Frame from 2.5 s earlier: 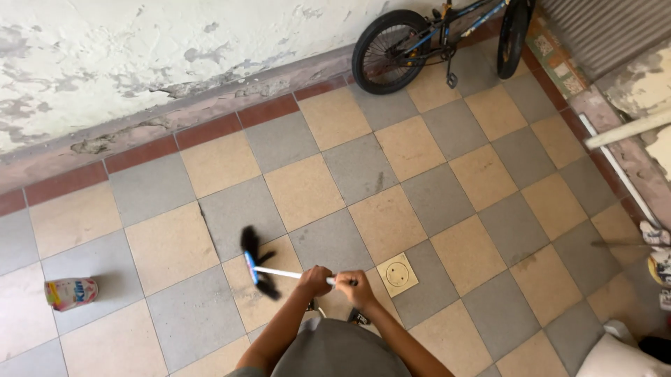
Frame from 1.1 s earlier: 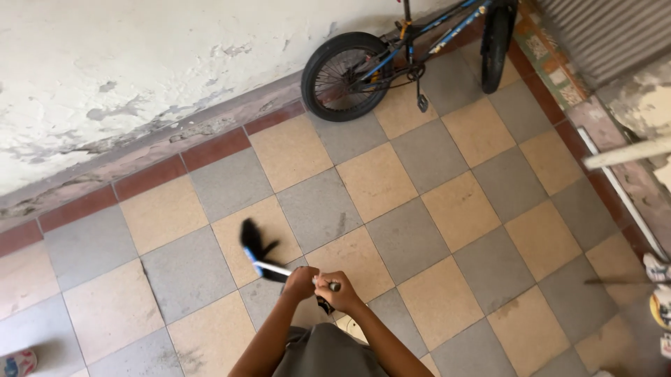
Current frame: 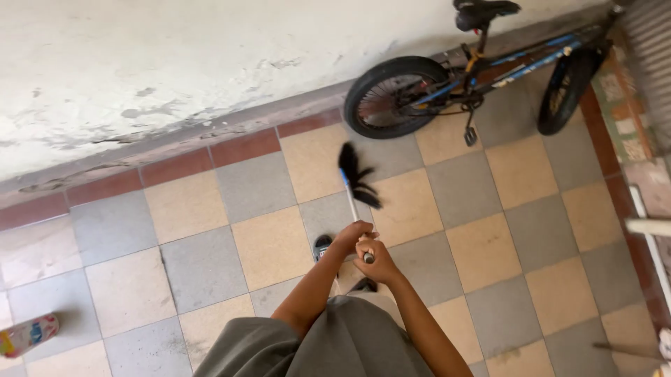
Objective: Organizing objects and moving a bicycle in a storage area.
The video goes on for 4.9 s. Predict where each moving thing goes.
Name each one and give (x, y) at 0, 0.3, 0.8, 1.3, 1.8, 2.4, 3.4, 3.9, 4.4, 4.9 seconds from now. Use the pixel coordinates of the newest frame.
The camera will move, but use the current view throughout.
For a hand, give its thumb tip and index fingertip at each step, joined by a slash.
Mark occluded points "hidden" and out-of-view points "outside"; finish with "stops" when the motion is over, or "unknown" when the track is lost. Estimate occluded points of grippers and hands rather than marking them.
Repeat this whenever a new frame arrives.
broom with white handle and black bristles: (352, 204) (314, 226) (312, 240) (401, 178) (315, 267) (368, 184) (281, 234) (246, 153) (248, 81) (247, 67)
left hand: (377, 234)/(365, 236) (351, 242)/(343, 244) (382, 222)/(374, 225) (421, 196)/(417, 195) (376, 236)/(371, 236) (409, 196)/(409, 187) (321, 173)/(319, 174) (268, 97)/(260, 94) (231, 73)/(213, 65) (241, 69)/(215, 55)
right hand: (357, 257)/(368, 256) (344, 259)/(354, 253) (394, 217)/(397, 225) (412, 215)/(428, 219) (398, 229)/(409, 235) (409, 205)/(420, 210) (316, 147)/(313, 148) (250, 58)/(256, 60) outside/(241, 3) outside

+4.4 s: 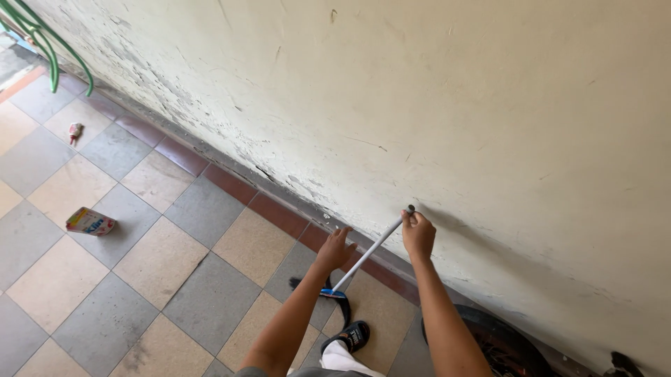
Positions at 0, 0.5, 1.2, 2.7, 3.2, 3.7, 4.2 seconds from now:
broom with white handle and black bristles: (362, 260) (370, 253) (393, 257) hidden hidden hidden hidden
left hand: (356, 244)/(350, 227) (366, 249)/(358, 224) (426, 304)/(433, 288) outside outside outside outside
right hand: (402, 210)/(406, 216) (403, 214)/(416, 214) (475, 333)/(491, 329) outside outside outside outside

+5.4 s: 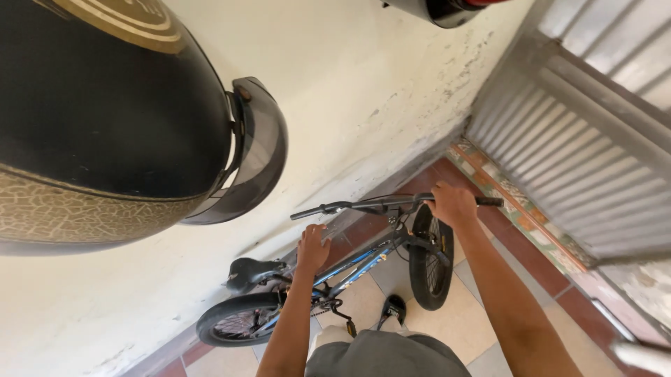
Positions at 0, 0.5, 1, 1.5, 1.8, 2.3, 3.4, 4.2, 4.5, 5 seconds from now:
black and blue BMX bicycle: (346, 270) (330, 298) (348, 313) (374, 319) (413, 323) (467, 345) outside outside outside outside
left hand: (330, 240)/(325, 226) (331, 250)/(327, 222) (362, 271)/(364, 247) (450, 291)/(470, 272) (533, 315)/(554, 298) outside outside outside outside outside
right hand: (424, 202)/(438, 198) (429, 297)/(445, 298) outside outside outside outside outside outside outside outside

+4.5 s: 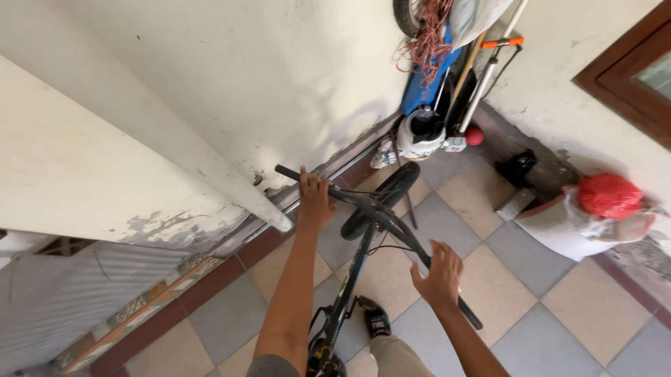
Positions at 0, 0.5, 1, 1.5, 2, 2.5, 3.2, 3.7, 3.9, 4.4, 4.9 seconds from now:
black and blue BMX bicycle: (351, 278) (336, 281) (328, 291) (331, 292) (328, 283) (312, 265) (306, 250) (311, 251) (310, 251) (311, 263) (312, 273)
left hand: (334, 205)/(328, 181) (277, 256)/(260, 237) (261, 362)/(264, 373) (268, 345)/(269, 363) (262, 343)/(264, 362) (233, 303)/(234, 320) (223, 285)/(214, 291) (269, 278)/(257, 270) (282, 297)/(254, 272) (280, 305)/(259, 283) (271, 309)/(254, 285)
right hand: (414, 265)/(432, 239) (381, 206)/(395, 203) (376, 199)/(391, 195) (385, 200)/(400, 199) (383, 198)/(397, 195) (389, 200)/(405, 198) (382, 185)/(398, 183) (399, 192)/(406, 194) (396, 190)/(403, 196) (399, 198)/(406, 214) (404, 214)/(414, 231)

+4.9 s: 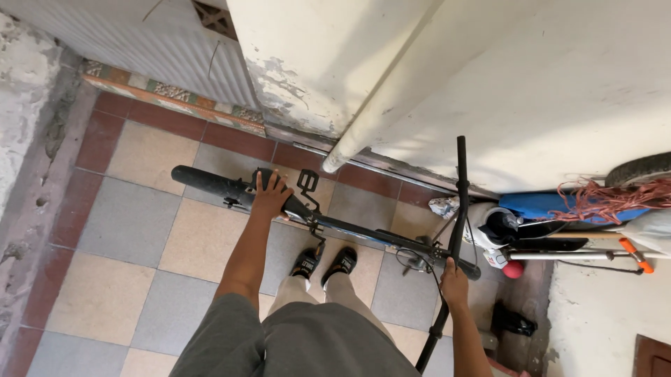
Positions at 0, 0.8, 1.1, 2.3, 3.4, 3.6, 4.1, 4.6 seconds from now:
black and blue BMX bicycle: (341, 227) (340, 218) (341, 217) (289, 253) stops
left hand: (287, 221)/(291, 192) (290, 202)/(293, 177) (293, 201)/(294, 176) outside outside outside outside outside
right hand: (451, 257)/(444, 275) (444, 230)/(443, 246) (443, 228)/(452, 236) (235, 231)/(230, 217) outside outside outside outside

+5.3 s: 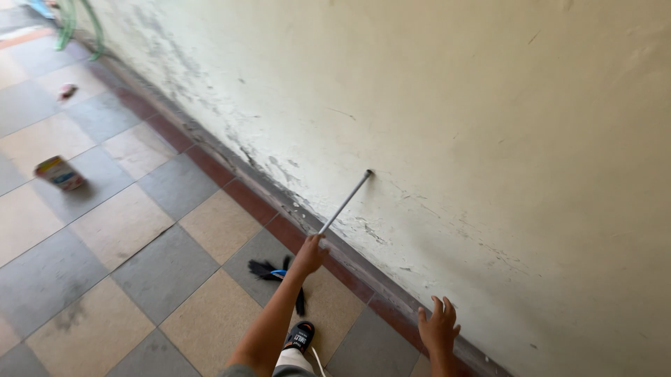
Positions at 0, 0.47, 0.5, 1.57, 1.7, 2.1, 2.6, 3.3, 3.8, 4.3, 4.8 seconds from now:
broom with white handle and black bristles: (327, 225) (327, 225) (349, 197) outside outside outside outside outside outside outside outside
left hand: (330, 249)/(324, 235) (362, 202)/(354, 183) (362, 203)/(354, 183) outside outside outside outside outside outside outside outside
right hand: (421, 307)/(434, 297) (441, 312)/(456, 306) (444, 316)/(460, 311) outside outside outside outside outside outside outside outside

